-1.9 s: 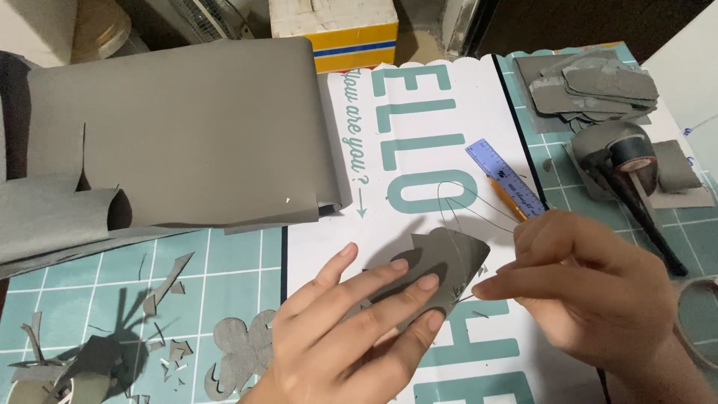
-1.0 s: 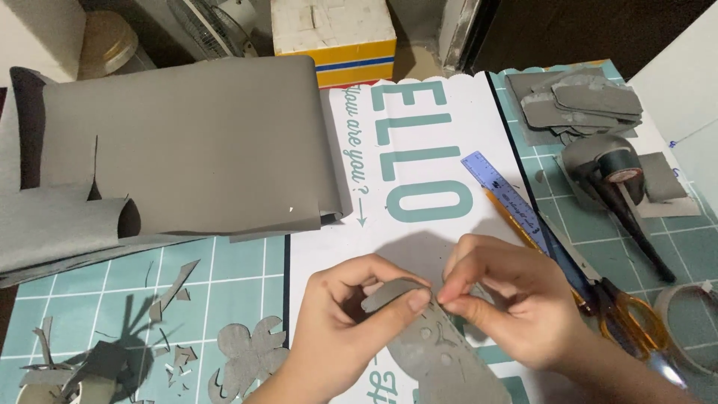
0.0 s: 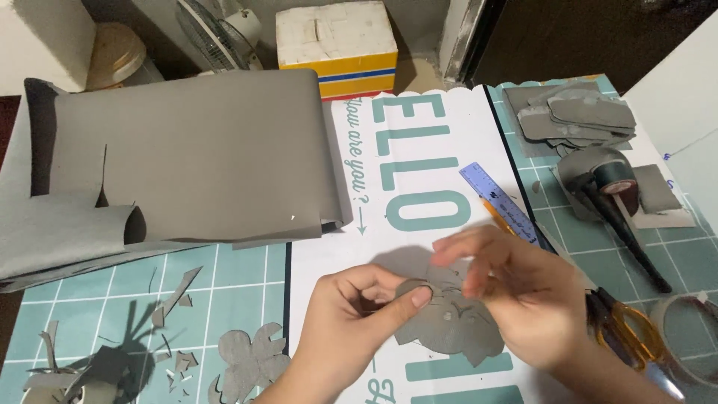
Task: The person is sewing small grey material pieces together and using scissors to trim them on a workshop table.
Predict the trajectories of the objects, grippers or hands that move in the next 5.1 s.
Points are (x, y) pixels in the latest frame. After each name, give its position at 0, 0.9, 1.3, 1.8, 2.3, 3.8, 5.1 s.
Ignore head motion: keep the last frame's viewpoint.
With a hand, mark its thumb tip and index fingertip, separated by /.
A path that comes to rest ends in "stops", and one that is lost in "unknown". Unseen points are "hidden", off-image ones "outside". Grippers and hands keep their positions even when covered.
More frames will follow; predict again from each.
grey cat-face material piece: (447, 323) (438, 321) (436, 316) (425, 265) (424, 278) (430, 281) (446, 288)
sewing needle with thread: hidden (428, 283) (463, 281) hidden hidden (433, 273) (462, 254)
left hand: (424, 294)/(420, 300) (421, 290)/(417, 290) (423, 292)/(422, 286) (402, 272)/(399, 268) (395, 265)/(389, 260) (411, 286)/(415, 277) (417, 303)/(434, 302)
right hand: (466, 278)/(471, 295) (437, 282)/(442, 282) (477, 272)/(484, 277) (689, 242)/(681, 251) (713, 208)/(687, 228) (451, 285)/(457, 301) (479, 243)/(464, 236)

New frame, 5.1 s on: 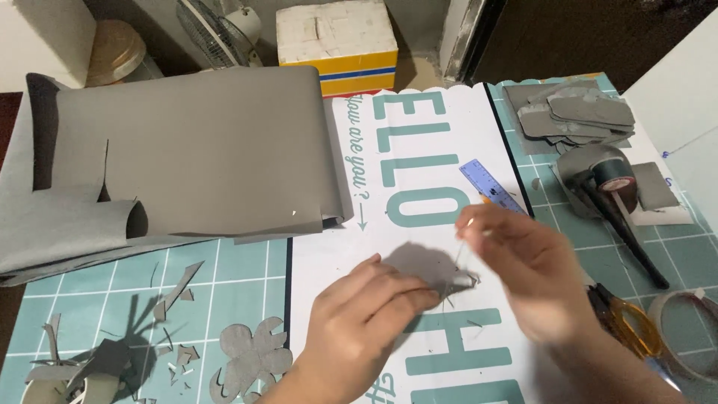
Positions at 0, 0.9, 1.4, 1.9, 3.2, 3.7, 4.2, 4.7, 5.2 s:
grey cat-face material piece: (443, 283) (462, 333) (457, 330) (433, 294) (442, 270) (421, 248) (427, 276) (415, 249) (416, 249)
sewing needle with thread: (460, 249) hidden hidden (452, 279) (438, 284) (427, 275) (426, 283) (424, 276) (421, 265)
left hand: (414, 297)/(431, 296) (432, 308)/(429, 299) (427, 302)/(423, 291) (408, 271)/(412, 270) (423, 313)/(431, 291) (396, 301)/(410, 281) (410, 297)/(416, 288) (392, 295)/(402, 273) (387, 280)/(404, 265)
right hand: (476, 239)/(462, 232) (687, 160)/(706, 179) (717, 177)/outside (464, 281)/(474, 283) (452, 289)/(455, 301) (445, 288)/(436, 276) (446, 291)/(439, 301) (429, 298)/(422, 267) (438, 280)/(436, 288)

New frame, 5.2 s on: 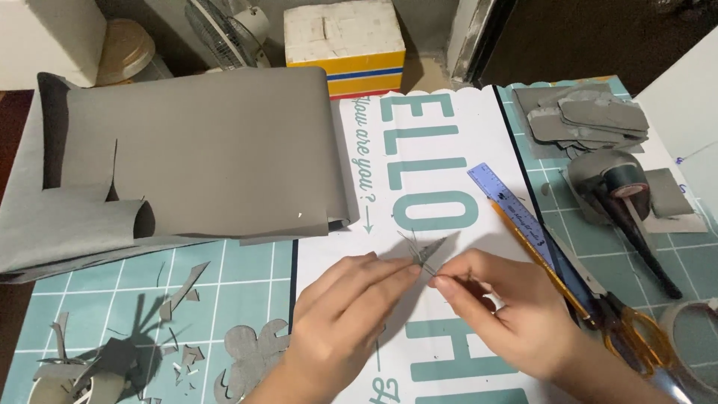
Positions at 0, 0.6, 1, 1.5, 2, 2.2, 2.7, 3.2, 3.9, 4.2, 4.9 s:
grey cat-face material piece: (424, 255) (412, 259) (424, 275) (402, 244) (421, 269) (426, 275) (424, 274) (433, 280) (439, 346) (440, 339) (437, 321)
sewing needle with thread: (429, 270) (418, 274) (423, 283) (423, 275) (451, 294) (450, 297) (444, 298) (447, 295) (432, 298) (431, 290) (448, 288)
left hand: (394, 286)/(412, 271) (381, 282)/(404, 276) (387, 293)/(409, 284) (370, 276)/(389, 259) (412, 295)/(408, 309) (420, 306)/(417, 316) (419, 308)/(422, 315) (410, 316)/(426, 304) (422, 299)/(423, 292) (423, 299)/(423, 291) (419, 288)/(419, 283)
right hand: (445, 286)/(443, 294) (436, 299)/(424, 289) (437, 299)/(430, 293) (438, 294)/(437, 295) (478, 283)/(473, 284) (475, 282)/(471, 285) (470, 285)/(463, 285) (475, 274)/(460, 282) (443, 300)/(441, 300) (447, 303)/(441, 287) (471, 287)/(466, 288)

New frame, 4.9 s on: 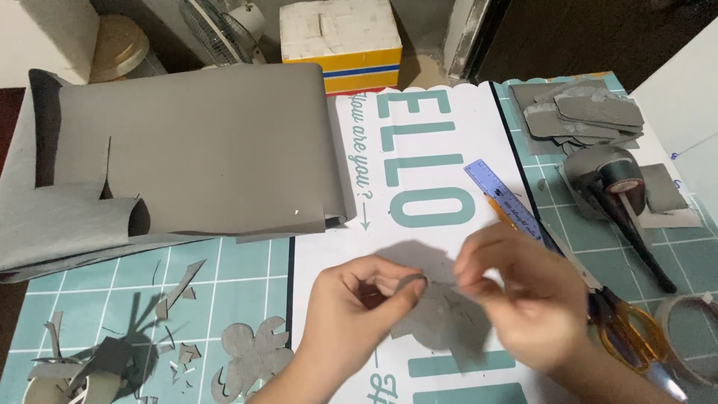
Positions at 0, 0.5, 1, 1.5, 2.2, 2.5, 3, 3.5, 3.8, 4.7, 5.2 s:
grey cat-face material piece: (438, 316) (452, 304) (436, 289) (435, 296) (438, 302) (438, 302) (439, 306) (440, 309) (439, 310) stops
sewing needle with thread: (449, 283) (503, 259) (475, 265) (446, 271) (440, 284) (438, 281) (444, 277) (442, 285) (439, 281) (435, 291) (435, 295)
left hand: (420, 284)/(420, 279) (423, 282)/(426, 276) (407, 267)/(411, 263) (413, 275)/(416, 267) (422, 285)/(429, 273) (422, 283)/(426, 272) (421, 281)/(425, 273) (423, 285)/(426, 276) (426, 289)/(432, 281) (421, 282)/(425, 275) (423, 290)/(422, 276)
right hand: (472, 283)/(467, 284) (591, 193)/(591, 201) outside/(716, 235) (463, 282)/(463, 272) (453, 285)/(457, 285) (453, 283)/(457, 282) (459, 279)/(469, 277) (464, 279)/(461, 264) (452, 284)/(452, 278) (458, 285)/(450, 282) (453, 293)/(453, 286)

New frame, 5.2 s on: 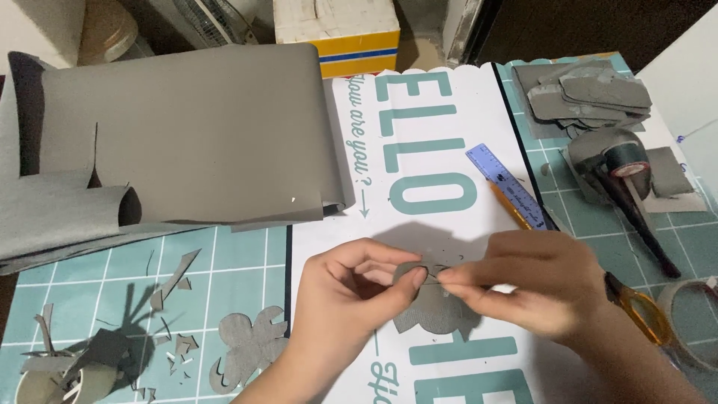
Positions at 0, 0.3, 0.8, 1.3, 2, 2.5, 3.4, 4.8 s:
grey cat-face material piece: (435, 301) (437, 297) (444, 307) (442, 282) (439, 266) (437, 274) (430, 229) (438, 235)
sewing needle with thread: (433, 282) (435, 279) (442, 278) (461, 266) (487, 249) (447, 263) (442, 271) hidden
left hand: (422, 277)/(420, 262) (423, 282)/(419, 269) (430, 286)/(427, 277) (414, 266)/(411, 258) (409, 262)/(409, 249) (417, 268)/(419, 253) (411, 289)/(429, 276) (370, 276)/(406, 263)
right hand: (452, 280)/(452, 272) (451, 280)/(445, 261) (450, 286)/(462, 295) (532, 205)/(483, 199) (502, 247)/(496, 247) (463, 278)/(473, 281) (461, 281)/(474, 297) (455, 298)/(490, 270)

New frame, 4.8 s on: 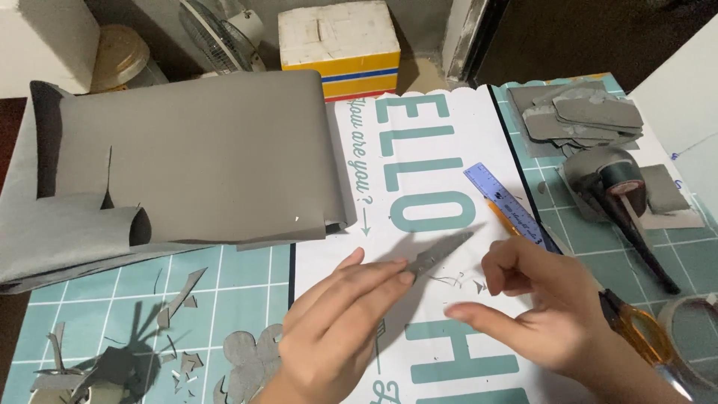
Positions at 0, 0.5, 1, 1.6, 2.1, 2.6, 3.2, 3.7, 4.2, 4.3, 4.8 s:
grey cat-face material piece: (435, 255) (437, 273) (426, 269) (427, 273) (440, 284) (434, 283) (436, 285) (436, 259) (438, 261) (436, 262) (465, 306)
sewing needle with thread: hidden (437, 297) hidden hidden hidden (439, 279) (438, 278) (432, 280) (435, 279) (437, 281) (467, 238)
left hand: (371, 294)/(406, 281) (372, 295)/(407, 282) (396, 270)/(395, 257) (403, 274)/(401, 257) (409, 280)/(411, 262) (414, 284)/(421, 268) (414, 286)/(415, 276) (411, 304)/(424, 285) (399, 300)/(418, 280) (396, 297)/(418, 281) (428, 322)/(447, 314)
right hand: (456, 314)/(489, 287) (458, 309)/(462, 312) (491, 273)/(487, 210) (498, 265)/(479, 235) (513, 277)/(507, 271) (457, 296)/(451, 298) (459, 295)/(454, 303) (451, 289)/(447, 301) (445, 288)/(453, 289) (457, 267)/(458, 253) (476, 248)/(466, 257)

